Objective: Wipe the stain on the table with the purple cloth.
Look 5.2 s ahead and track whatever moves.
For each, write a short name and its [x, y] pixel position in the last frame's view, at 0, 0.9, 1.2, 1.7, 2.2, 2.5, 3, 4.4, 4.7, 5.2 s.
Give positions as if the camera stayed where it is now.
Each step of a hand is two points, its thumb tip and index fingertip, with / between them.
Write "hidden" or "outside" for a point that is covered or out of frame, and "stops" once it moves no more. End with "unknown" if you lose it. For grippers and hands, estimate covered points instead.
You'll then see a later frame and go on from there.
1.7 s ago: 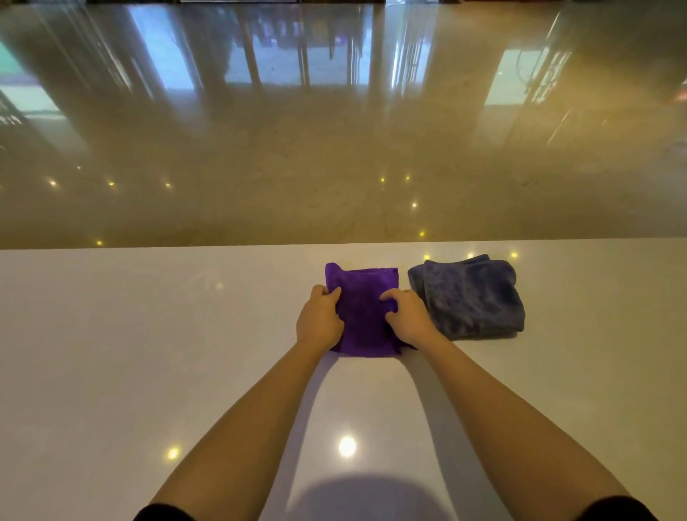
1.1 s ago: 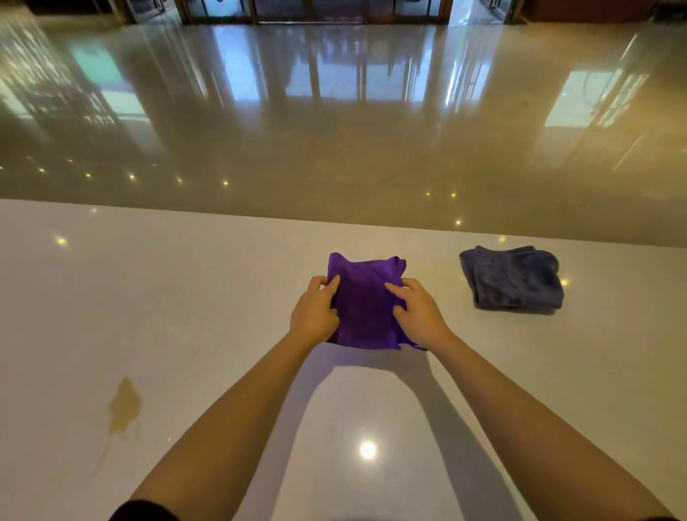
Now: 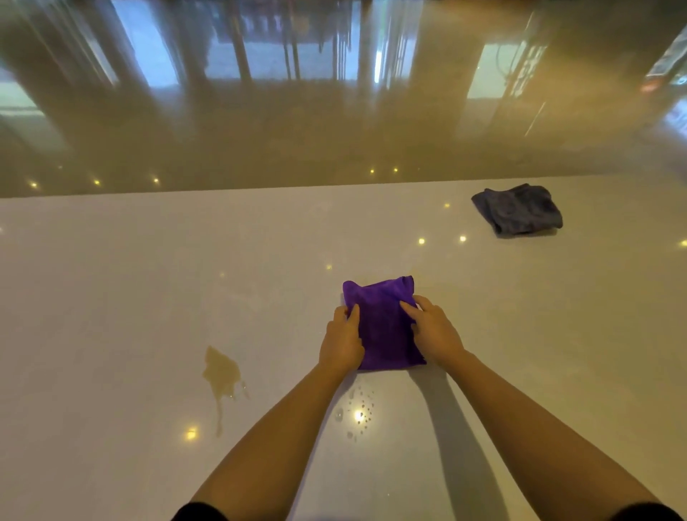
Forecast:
purple cloth: [384, 324] [390, 322] [392, 322] [298, 336] [248, 359] [246, 391] [275, 430] [288, 402] [257, 422] [257, 429]
left hand: [364, 315]/[359, 306] [192, 387]/[177, 354] [171, 401]/[160, 370] [173, 402]/[158, 371] [173, 402]/[162, 369] [177, 406]/[165, 371] [171, 403]/[161, 370] [173, 403]/[163, 371] [174, 403]/[162, 371] [183, 418]/[184, 394]
right hand: [409, 323]/[402, 299] [342, 321]/[371, 292] [358, 315]/[369, 292] [257, 339]/[262, 313] [204, 378]/[200, 349] [203, 428]/[191, 397] [243, 500]/[245, 458] [240, 420]/[248, 381] [199, 437]/[217, 395] [259, 396]/[298, 353]

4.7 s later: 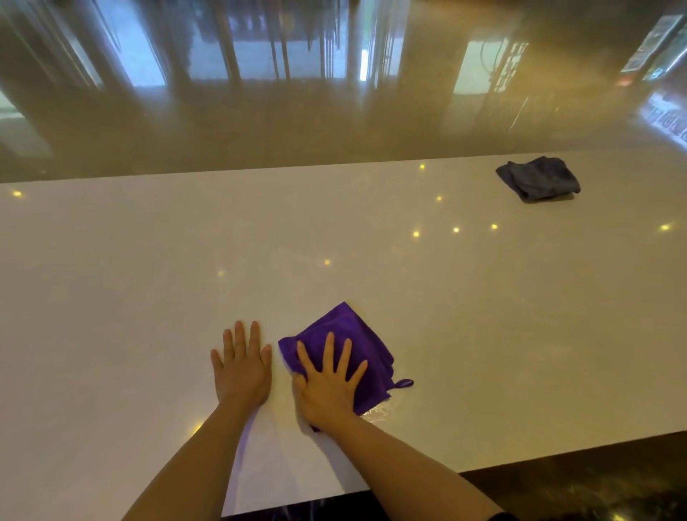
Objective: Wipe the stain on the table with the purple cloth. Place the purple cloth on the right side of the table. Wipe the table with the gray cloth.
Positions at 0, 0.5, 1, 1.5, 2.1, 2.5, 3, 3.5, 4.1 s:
purple cloth: [338, 360] [339, 366] [337, 368] [360, 326] [475, 208] [494, 181] [488, 178] [478, 186] [478, 186]
left hand: [267, 345]/[249, 320] [287, 349]/[279, 334] [306, 359]/[304, 343] [331, 329]/[326, 288] [449, 211]/[444, 179] [472, 180]/[469, 154] [467, 177]/[461, 162] [518, 169]/[511, 157] [539, 175]/[529, 174]
right hand: [295, 370]/[304, 336] [344, 333]/[369, 299] [350, 341]/[362, 332] [380, 302]/[386, 292] [503, 190]/[490, 172] [521, 180]/[506, 156] [500, 162]/[491, 155] [542, 167]/[546, 155] [553, 177]/[544, 168]

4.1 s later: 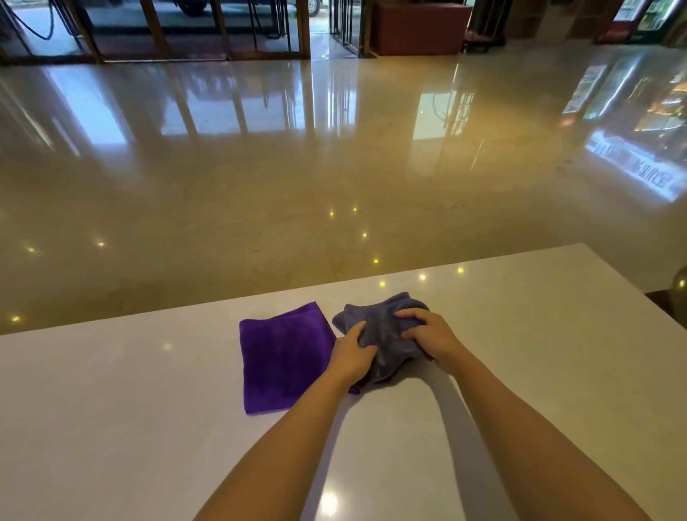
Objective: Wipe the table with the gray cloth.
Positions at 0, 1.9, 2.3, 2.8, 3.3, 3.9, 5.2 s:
gray cloth: [383, 338] outside outside outside outside outside outside
left hand: [377, 338]/[371, 326] outside outside outside outside outside outside
right hand: [403, 334]/[394, 315] outside outside outside outside outside outside

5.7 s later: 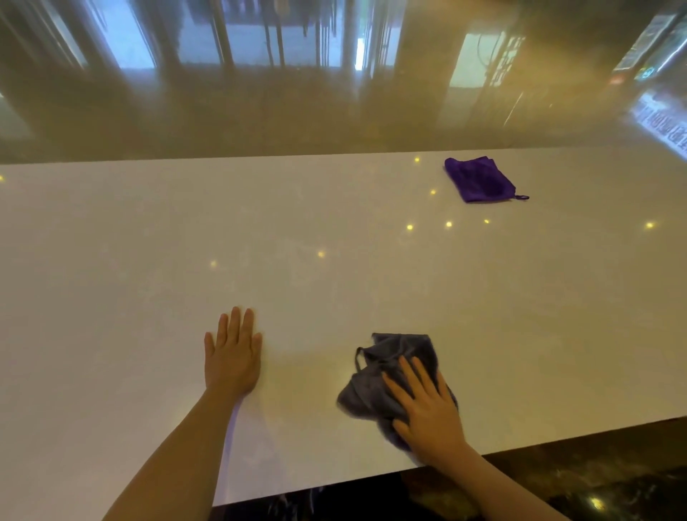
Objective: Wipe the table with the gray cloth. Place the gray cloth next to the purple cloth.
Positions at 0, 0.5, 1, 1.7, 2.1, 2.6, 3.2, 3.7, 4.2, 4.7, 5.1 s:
gray cloth: [397, 385] [487, 353] [446, 329] [305, 381] [308, 384] [312, 356] [370, 237] [522, 189] [576, 160] [540, 173] [538, 177]
left hand: [254, 334]/[244, 308] [254, 333]/[244, 307] [256, 333]/[246, 307] [258, 335]/[246, 307] [253, 325]/[247, 312] [256, 312]/[262, 312] [362, 242]/[373, 237] [500, 139]/[470, 155] [568, 147]/[576, 135] [534, 173]/[521, 151] [529, 173]/[513, 155]
right hand: [393, 420]/[389, 387] [482, 364]/[486, 331] [422, 329]/[428, 302] [264, 412]/[280, 356] [326, 355]/[350, 334] [329, 314]/[327, 303] [409, 202]/[394, 203] [550, 192]/[541, 161] [598, 161]/[586, 140] [563, 175]/[550, 159] [560, 179]/[556, 167]

